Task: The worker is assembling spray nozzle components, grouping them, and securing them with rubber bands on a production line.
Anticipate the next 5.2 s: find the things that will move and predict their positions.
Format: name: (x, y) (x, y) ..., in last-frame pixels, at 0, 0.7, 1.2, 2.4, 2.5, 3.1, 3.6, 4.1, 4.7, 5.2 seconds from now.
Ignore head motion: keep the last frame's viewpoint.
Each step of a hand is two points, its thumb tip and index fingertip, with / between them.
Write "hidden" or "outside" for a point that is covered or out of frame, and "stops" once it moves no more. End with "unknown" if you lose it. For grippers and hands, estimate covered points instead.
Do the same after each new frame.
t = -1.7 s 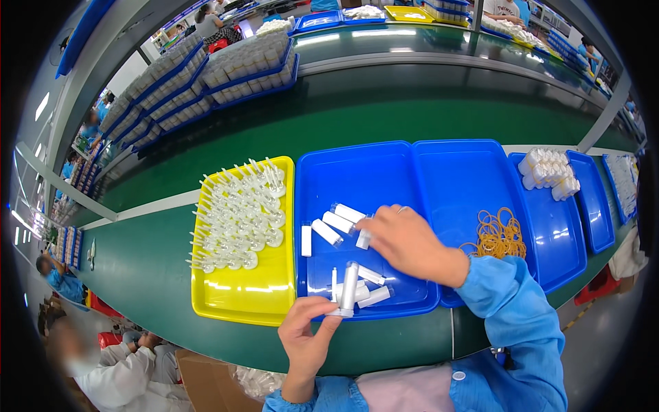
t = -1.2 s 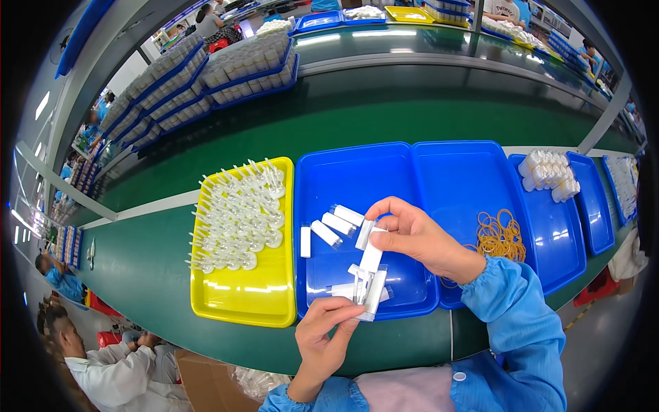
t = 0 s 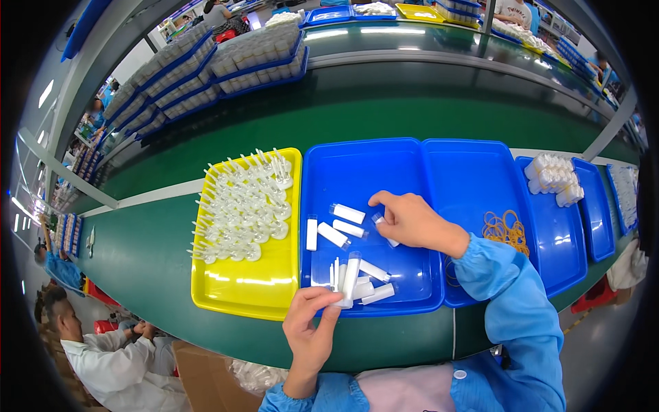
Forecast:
white pronged nozzle holder: (341, 296) (367, 304) (323, 295) (375, 319) (377, 320) (385, 327) (383, 335) (378, 326) (354, 319) (387, 325)
white tube with clear sleeve: (386, 231) (374, 266) (329, 275) hidden hidden hidden hidden hidden hidden hidden
white tube with clear sleeve: (374, 271) (374, 271) (374, 271) (390, 281) (391, 283) (395, 318) hidden hidden hidden hidden
orange rubber band: hidden hidden hidden hidden hidden hidden hidden hidden (459, 262) (478, 263)
left hand: (339, 305)/(338, 295) (364, 317)/(366, 307) (319, 305)/(310, 296) (361, 343)/(383, 333) (361, 345)/(384, 334) (382, 340)/(346, 297) (361, 345)/(405, 318) (387, 324)/(387, 293) (357, 313)/(362, 304) (417, 339)/(392, 278)
right hand: (381, 225)/(376, 205) (378, 250)/(368, 238) (378, 265)/(377, 247) (393, 264)/(386, 264) (397, 266)/(390, 266) (392, 316)/(383, 307) (403, 363)/(393, 290) (396, 337)/(376, 303) (464, 263)/(466, 258) (467, 264)/(468, 258)

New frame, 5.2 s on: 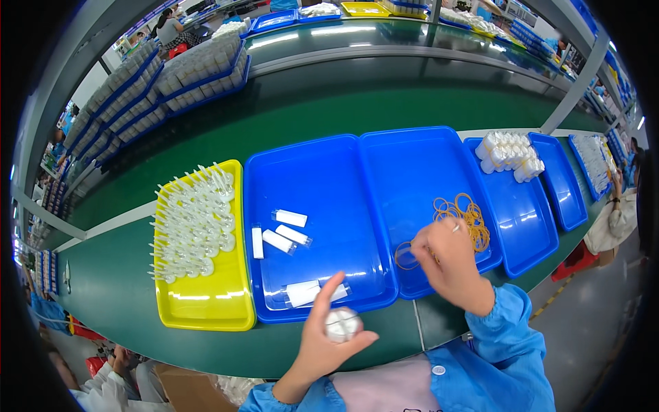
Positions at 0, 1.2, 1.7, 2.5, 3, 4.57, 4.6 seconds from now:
white pronged nozzle holder: (342, 325) (306, 321) (307, 347) (473, 234) (522, 166) hidden hidden
white pronged nozzle holder: hidden hidden hidden hidden (195, 262) (223, 309) (227, 310)
white tube with clear sleeve: (257, 243) (257, 243) (257, 243) (257, 243) (257, 243) (295, 244) (292, 240)
orange rubber band: (429, 252) (357, 317) (356, 356) hidden hidden hidden hidden
left hand: (375, 336)/(340, 277) (347, 333)/(329, 305) (255, 342)/(330, 316) (321, 326)/(316, 292) (198, 277)/(187, 257) (228, 317)/(214, 314) (233, 319)/(219, 316)
right hand: (417, 254)/(417, 248) (393, 330)/(386, 322) (429, 380)/(422, 390) (484, 245)/(490, 228) (516, 169)/(526, 160) (308, 238)/(293, 231) (307, 236)/(292, 229)

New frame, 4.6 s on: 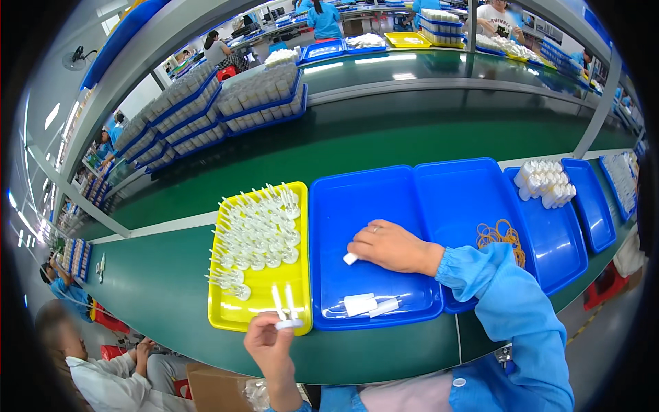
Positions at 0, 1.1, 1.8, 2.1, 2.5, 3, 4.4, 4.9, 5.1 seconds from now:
white pronged nozzle holder: (286, 315) (377, 333) (328, 314) (343, 322) (367, 320) (374, 330) (291, 310) (352, 324) (367, 324)
white tube with clear sleeve: (351, 257) (395, 286) (332, 295) (356, 310) (381, 306) (388, 319) hidden hidden hidden
white tube with clear sleeve: (338, 259) (338, 259) (384, 258) (387, 264) (386, 274) (392, 293) (287, 294) hidden hidden
white tube with clear sleeve: (387, 232) (387, 232) (387, 232) (387, 232) (387, 232) (387, 232) (382, 235) (384, 246) (380, 269)
left hand: (290, 323)/(277, 320) (373, 341)/(367, 332) (327, 323)/(316, 315) (340, 333)/(336, 323) (361, 330)/(364, 318) (368, 342)/(377, 331) (286, 322)/(276, 313) (344, 337)/(345, 329) (358, 338)/(363, 329)
right hand: (364, 255)/(351, 248) (393, 284)/(386, 272) (394, 265)/(395, 253) (396, 252)/(386, 251) (390, 254)/(385, 263) (394, 277)/(390, 279) (386, 231)/(385, 223) (399, 237)/(384, 237) (395, 269)/(377, 253)

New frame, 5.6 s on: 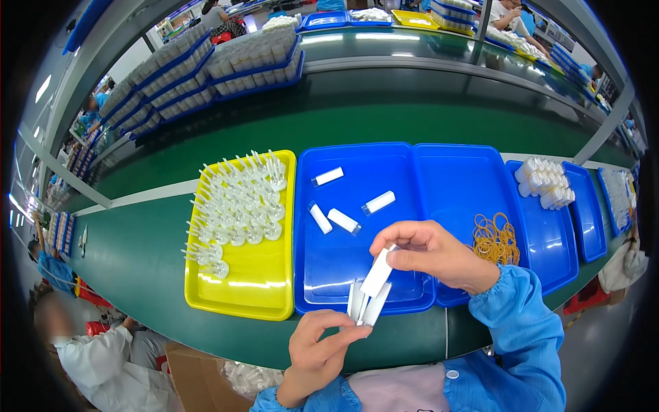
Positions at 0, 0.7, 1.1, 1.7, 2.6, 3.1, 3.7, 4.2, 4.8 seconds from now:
white pronged nozzle holder: (362, 312) (346, 304) (338, 304) (325, 308) (370, 321) (337, 337) (282, 333) (283, 333) (357, 328)
white tube with clear sleeve: (378, 273) (351, 289) hidden hidden hidden hidden hidden hidden hidden
white tube with clear sleeve: (344, 220) (337, 223) (359, 252) (370, 239) (378, 313) hidden hidden hidden hidden
white tube with clear sleeve: (320, 218) (320, 218) (320, 218) (320, 218) (320, 218) (320, 218) (365, 205) (378, 202) (378, 202)
left hand: (347, 337)/(366, 329) (337, 318)/(331, 309) (334, 317)/(334, 309) (321, 321)/(321, 313) (359, 338)/(361, 324) (340, 357)/(362, 313) (304, 356)/(305, 332) (307, 362)/(307, 302) (384, 340)/(377, 306)
right hand: (389, 260)/(373, 256) (355, 243)/(343, 217) (357, 218)/(352, 205) (372, 247)/(368, 236) (372, 302)/(368, 301) (315, 206)/(320, 197) (349, 199)/(354, 193) (438, 213)/(442, 205) (457, 255)/(460, 253)

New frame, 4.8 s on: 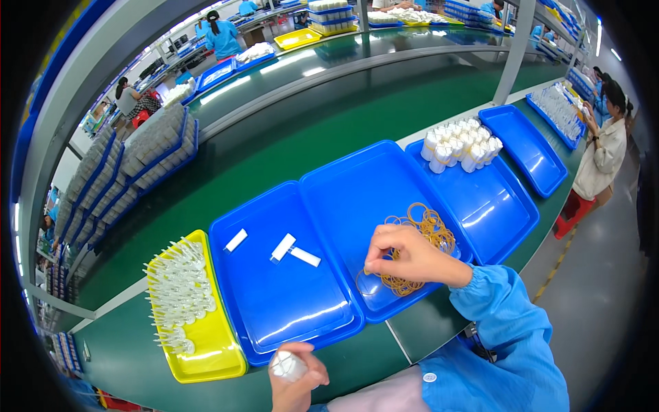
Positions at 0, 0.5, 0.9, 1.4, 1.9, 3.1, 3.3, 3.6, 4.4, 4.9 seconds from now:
white pronged nozzle holder: (289, 367) (326, 309) (333, 296) (316, 294) (336, 306) (301, 334) (298, 346) (375, 274) (466, 156) hidden
orange rubber band: (368, 271) (368, 292) (370, 287) (385, 298) (368, 291) (362, 319) (359, 349) hidden hidden hidden
left hand: (318, 372)/(303, 343) (361, 299)/(329, 268) (368, 293)/(337, 256) (347, 287)/(321, 257) (369, 300)/(329, 260) (344, 342)/(333, 315) (306, 368)/(304, 336) (345, 351)/(331, 324) (313, 344)/(293, 317) (279, 350)/(261, 330)
right hand: (370, 271)/(374, 266) (381, 293)/(379, 287) (380, 289)/(379, 285) (393, 283)/(389, 286) (374, 288)/(377, 285) (390, 335)/(402, 326) (450, 325)/(437, 335) (389, 355)/(352, 300) (461, 161)/(465, 144) (432, 44)/(432, 12)

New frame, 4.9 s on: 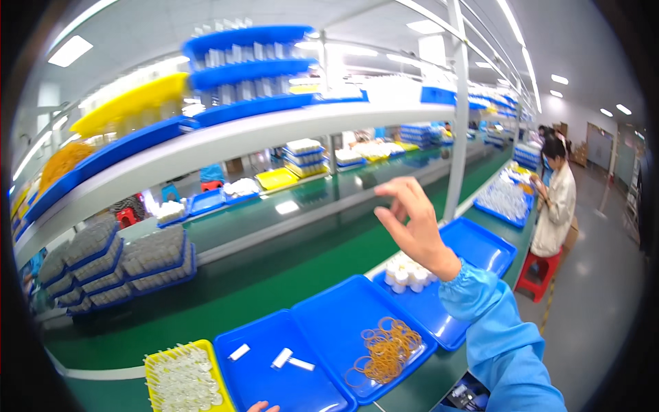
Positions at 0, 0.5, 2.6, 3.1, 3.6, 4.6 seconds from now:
stacked yellow and blue trays of parts: (134, 115) (134, 115) (142, 119) (176, 108) (245, 95) hidden
left hand: outside/(276, 409) outside outside outside outside (31, 219)/(32, 183)
right hand: (381, 216)/(381, 194) (219, 120)/(227, 109) (119, 153)/(122, 138) (163, 132)/(176, 126) (240, 111)/(250, 108) (431, 287)/(426, 277)

